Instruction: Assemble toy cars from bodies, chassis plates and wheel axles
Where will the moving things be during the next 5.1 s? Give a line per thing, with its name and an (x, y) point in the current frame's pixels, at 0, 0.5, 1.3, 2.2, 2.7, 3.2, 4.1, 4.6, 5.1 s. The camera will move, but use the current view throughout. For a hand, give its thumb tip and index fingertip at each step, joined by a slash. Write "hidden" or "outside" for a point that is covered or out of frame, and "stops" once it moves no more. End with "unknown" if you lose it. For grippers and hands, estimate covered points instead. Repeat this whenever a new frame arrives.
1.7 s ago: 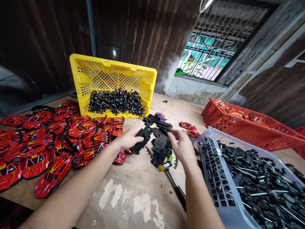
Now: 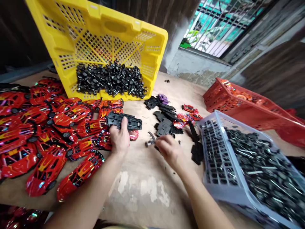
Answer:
black chassis plate: (124, 122) (142, 132) (146, 132) (153, 136) (152, 136) (152, 135) (155, 138) (154, 138) (151, 137)
wheel axle with black wheels: (151, 144) (152, 161) (154, 142) (160, 146) (159, 145) (159, 146) (161, 148) (163, 148) (160, 146)
left hand: (125, 117)/(127, 120) (146, 130)/(142, 136) (148, 131)/(143, 141) (157, 139)/(153, 133) (151, 132)/(150, 130) (160, 140)/(156, 135) (158, 135)/(156, 130) (154, 133)/(154, 135) (152, 133)/(151, 134)
right hand: (160, 142)/(154, 142) (153, 157)/(155, 158) (155, 142)/(154, 139) (157, 145)/(163, 128) (157, 143)/(159, 140) (162, 143)/(163, 128) (162, 144)/(159, 131) (162, 144)/(163, 141) (158, 144)/(159, 140)

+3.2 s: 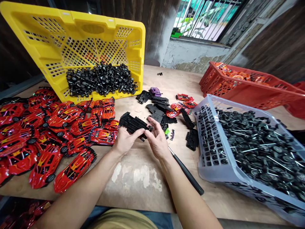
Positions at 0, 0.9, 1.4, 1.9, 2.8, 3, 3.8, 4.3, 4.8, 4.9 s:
black chassis plate: (134, 124) (137, 126) (137, 126) (136, 126) (135, 128) (133, 127) (141, 142) (142, 147) (139, 147) (140, 148)
wheel axle with black wheels: (145, 134) (147, 136) (148, 135) (146, 135) (147, 139) (143, 137) (141, 153) (139, 160) (135, 159) (137, 159)
wheel axle with black wheels: hidden hidden hidden hidden hidden hidden (292, 137) (147, 140) (143, 139) (144, 138)
left hand: (144, 128)/(143, 124) (141, 123)/(142, 120) (139, 122)/(141, 125) (137, 123)/(139, 125) (142, 126)/(140, 124) (138, 124)/(135, 121) (145, 133)/(148, 134) (141, 125)/(155, 140) (140, 124)/(153, 140) (141, 125)/(153, 138)
right hand: (146, 130)/(149, 118) (145, 131)/(146, 121) (146, 132)/(146, 129) (144, 132)/(145, 129) (150, 129)/(147, 123) (191, 137)/(184, 134) (300, 129)/(288, 126) (155, 143)/(153, 146) (148, 141)/(150, 141) (151, 139)/(150, 140)

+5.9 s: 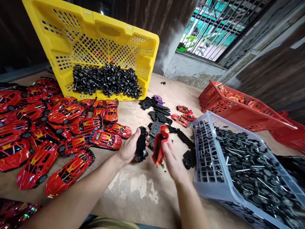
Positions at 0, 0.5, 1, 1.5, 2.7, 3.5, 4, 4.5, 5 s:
black chassis plate: (141, 145) (145, 148) (145, 149) (145, 142) (155, 141) (154, 150) (157, 155) (159, 162) (150, 171)
red toy car body: (160, 144) (150, 150) (149, 150) (150, 142) (156, 149) (154, 153) (157, 157) (156, 166) (148, 175)
left hand: (139, 128)/(147, 131) (144, 134)/(150, 130) (145, 137)/(149, 131) (153, 143)/(151, 137) (157, 150)/(155, 145) (153, 158)/(155, 154) (155, 162)/(157, 159) (158, 173)/(159, 162) (151, 181)/(152, 171)
right hand: (163, 141)/(156, 137) (152, 150)/(152, 135) (150, 151)/(152, 136) unknown

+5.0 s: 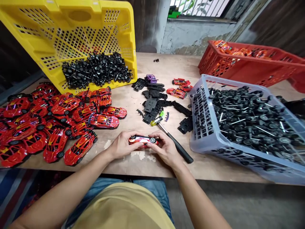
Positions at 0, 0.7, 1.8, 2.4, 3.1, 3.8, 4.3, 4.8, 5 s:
red toy car body: (143, 141) (143, 141) (148, 139) (139, 143) (140, 145) (138, 136) (139, 136) (138, 135) (137, 132)
left hand: (144, 144)/(145, 137) (143, 141)/(143, 139) (151, 142)/(151, 141) (139, 143)/(140, 140) (137, 140)/(140, 137) (136, 139)/(140, 134) (136, 140)/(140, 134) (134, 138)/(138, 136) (134, 137)/(136, 128)
right hand: (148, 143)/(149, 137) (149, 138)/(151, 136) (167, 113)/(159, 129) (142, 142)/(142, 140) (142, 144)/(143, 141) (140, 140)/(137, 134) (143, 139)/(140, 134) (142, 140)/(139, 134) (143, 136)/(141, 132)

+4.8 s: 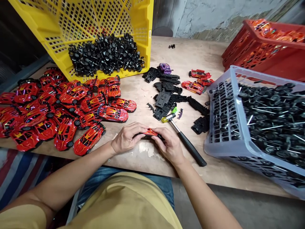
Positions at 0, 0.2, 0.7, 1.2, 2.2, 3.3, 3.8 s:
black chassis plate: (150, 136) (150, 133) (150, 137) (148, 137) (149, 140) (148, 144) hidden
red toy car body: (150, 132) (149, 129) (150, 132) (148, 133) (149, 135) (150, 140) (152, 137)
left hand: (145, 135)/(150, 133) (145, 133)/(148, 124) (155, 143)/(152, 133) (152, 142)/(149, 140) (150, 144)/(152, 131) (146, 142)/(155, 133) (150, 142)/(156, 130)
right hand: (153, 137)/(151, 131) (155, 134)/(153, 129) (140, 137)/(149, 125) (139, 136)/(145, 133) (149, 145)/(157, 136) (145, 144)/(150, 137) (185, 141)/(185, 133)

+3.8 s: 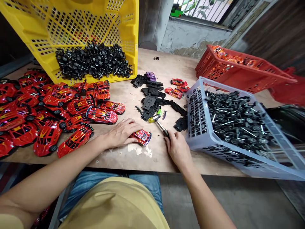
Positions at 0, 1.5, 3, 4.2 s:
black chassis plate: hidden (135, 132) (125, 138) (136, 143)
red toy car body: (140, 136) (137, 145) (120, 148) (139, 149)
small mallet with black handle and yellow head: (166, 134) (180, 155) (154, 139) (164, 141)
left hand: (139, 141)/(144, 129) (141, 139)/(141, 145) (130, 138)/(120, 148) (143, 150)/(134, 157)
right hand: (168, 138)/(169, 131) (154, 148)/(155, 139) (150, 140)/(147, 131) (155, 144)/(153, 128)

